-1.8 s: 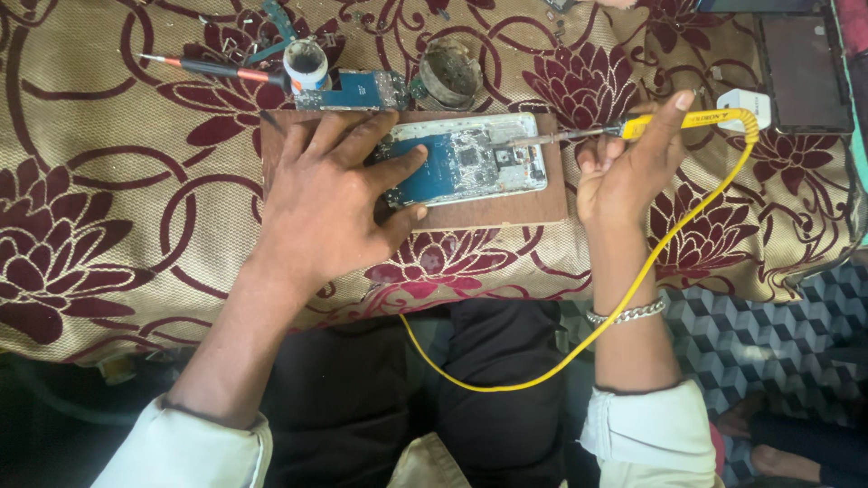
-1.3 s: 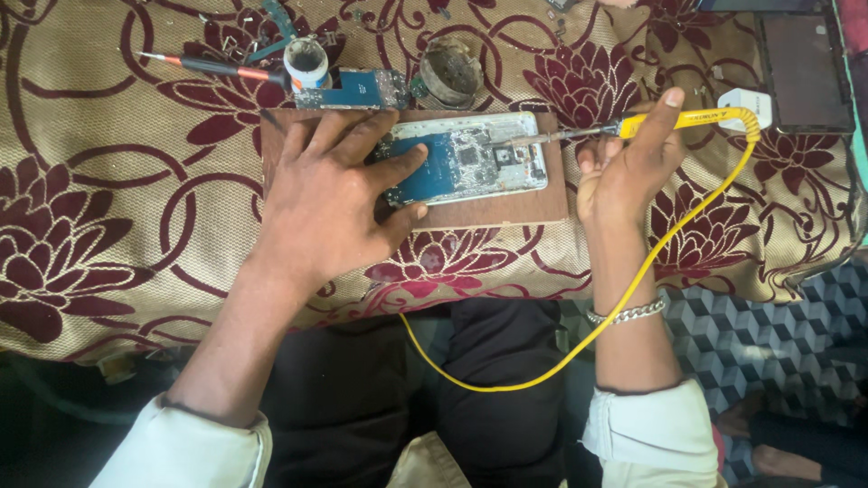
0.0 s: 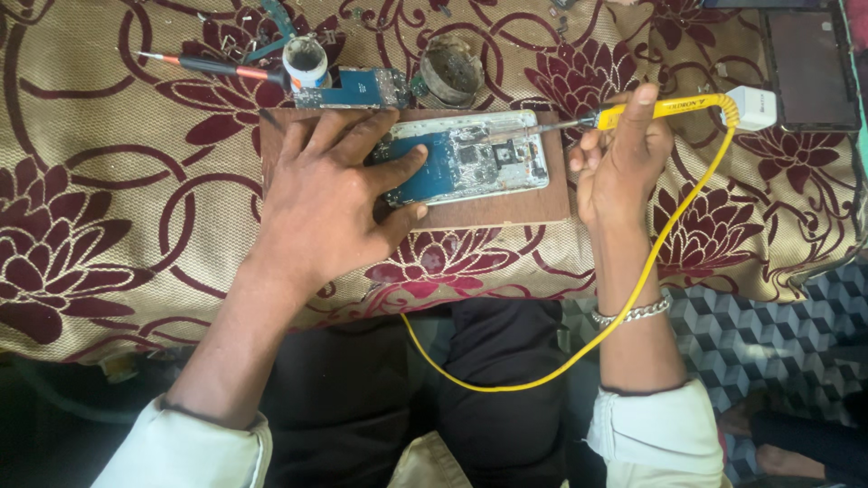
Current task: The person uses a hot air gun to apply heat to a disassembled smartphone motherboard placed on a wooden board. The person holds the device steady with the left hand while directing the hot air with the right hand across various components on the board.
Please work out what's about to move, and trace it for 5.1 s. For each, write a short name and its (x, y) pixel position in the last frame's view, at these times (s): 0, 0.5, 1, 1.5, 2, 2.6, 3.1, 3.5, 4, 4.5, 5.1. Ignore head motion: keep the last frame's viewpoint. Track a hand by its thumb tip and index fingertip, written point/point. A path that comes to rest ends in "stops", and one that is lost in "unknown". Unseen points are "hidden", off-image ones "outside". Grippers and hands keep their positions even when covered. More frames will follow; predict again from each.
right hand: (655, 92)/(611, 109) (652, 96)/(608, 109) (669, 101)/(618, 100) (671, 107)/(619, 101) (672, 104)/(620, 101) (672, 105)/(622, 99) (673, 102)/(620, 100) (672, 105)/(620, 101) (675, 104)/(622, 99) (672, 104)/(617, 103) (681, 103)/(627, 106)

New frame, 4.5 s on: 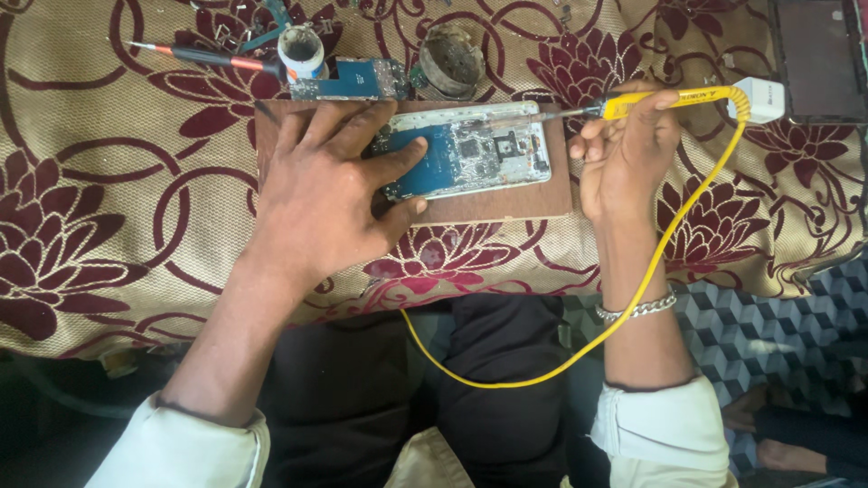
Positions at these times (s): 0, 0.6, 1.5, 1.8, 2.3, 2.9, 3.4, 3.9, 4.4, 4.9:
yellow soldering iron: (612, 108) (620, 109) (615, 107) (628, 109) (620, 110) (626, 113) (614, 108) (631, 107) (616, 107) (620, 109)
right hand: (676, 97)/(620, 97) (686, 95)/(631, 100) (674, 88)/(619, 102) (699, 92)/(639, 100) (677, 85)/(629, 103) (695, 92)/(638, 105) (673, 89)/(624, 102) (697, 93)/(640, 100) (674, 91)/(624, 99) (694, 96)/(631, 98)

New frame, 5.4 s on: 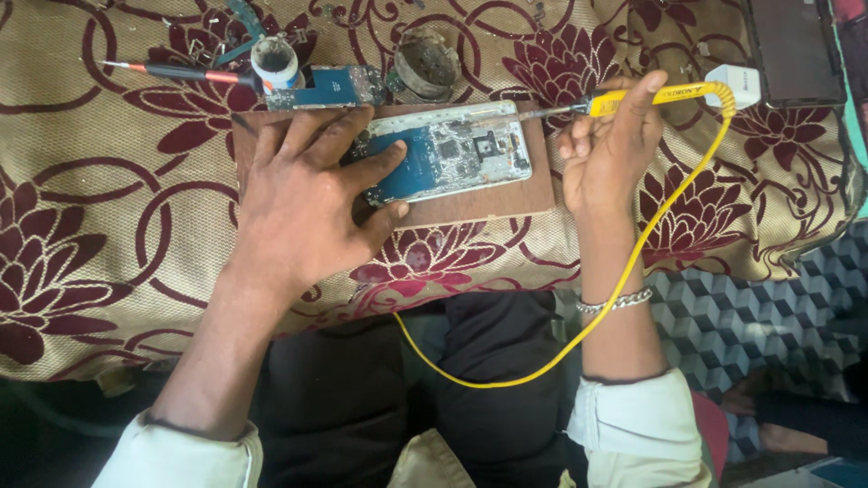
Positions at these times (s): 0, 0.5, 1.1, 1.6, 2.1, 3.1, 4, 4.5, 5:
right hand: (665, 83)/(607, 95) (667, 79)/(611, 97) (645, 79)/(598, 93) (665, 81)/(611, 99) (653, 84)/(600, 96) (657, 86)/(601, 94) (666, 90)/(609, 93) (669, 92)/(612, 98) (657, 89)/(600, 93)

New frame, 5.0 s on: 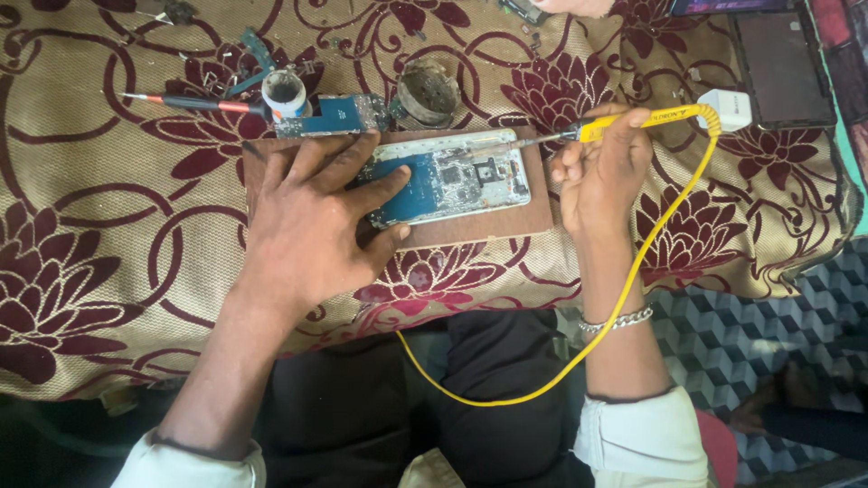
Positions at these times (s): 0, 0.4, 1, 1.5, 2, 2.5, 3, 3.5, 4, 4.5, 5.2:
right hand: (649, 115)/(595, 118) (668, 118)/(608, 116) (667, 115)/(600, 116) (671, 115)/(604, 116) (670, 114)/(603, 117) (669, 114)/(603, 117) (666, 114)/(600, 117) (667, 114)/(601, 118) (669, 113)/(607, 119) (672, 111)/(608, 119) (652, 108)/(595, 121)

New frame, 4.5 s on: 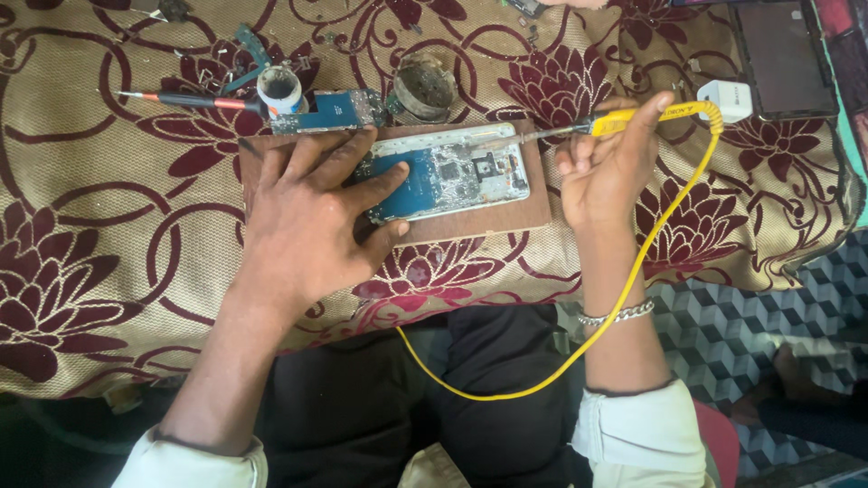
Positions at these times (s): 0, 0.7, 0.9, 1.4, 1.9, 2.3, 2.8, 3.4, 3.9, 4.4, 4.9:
yellow soldering iron: (599, 126) (586, 127) (590, 125) (584, 129) (575, 130) (577, 130) (577, 129) (574, 131) (575, 131) (582, 127) (591, 124)
right hand: (674, 103)/(609, 112) (654, 100)/(596, 114) (659, 100)/(599, 113) (650, 100)/(592, 115) (638, 103)/(583, 114) (641, 103)/(586, 114) (636, 102)/(587, 116) (632, 103)/(584, 115) (627, 104)/(584, 120) (643, 104)/(591, 114) (662, 105)/(602, 110)

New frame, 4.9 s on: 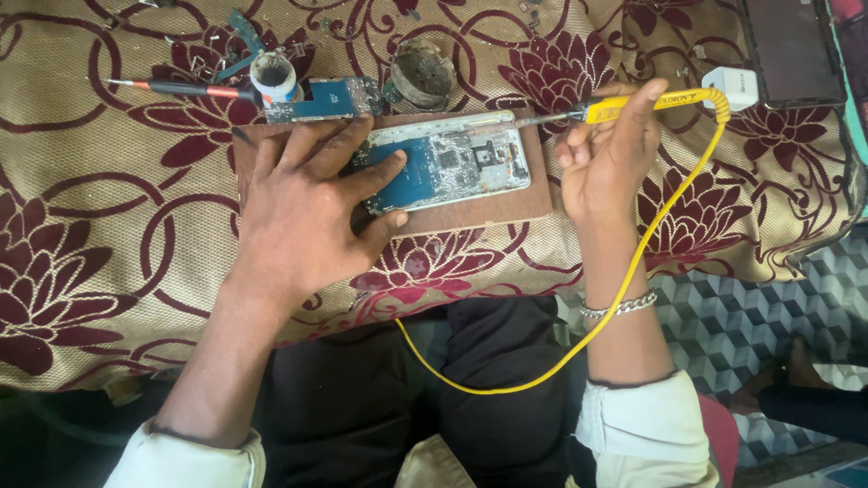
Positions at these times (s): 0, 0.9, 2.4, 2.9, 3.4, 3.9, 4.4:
yellow soldering iron: (594, 113) (618, 125) (589, 115) (586, 122) (603, 127) (599, 124) (593, 115)
left hand: (401, 221)/(393, 162) (399, 220)/(393, 160) (403, 221)/(395, 161) (396, 221)/(389, 141) (396, 220)/(389, 144) (391, 210)/(388, 159) (392, 203)/(391, 159)
right hand: (668, 91)/(605, 98) (707, 94)/(632, 111) (657, 93)/(598, 101) (620, 102)/(593, 106) (670, 106)/(614, 112) (659, 99)/(609, 107) (641, 92)/(601, 100)

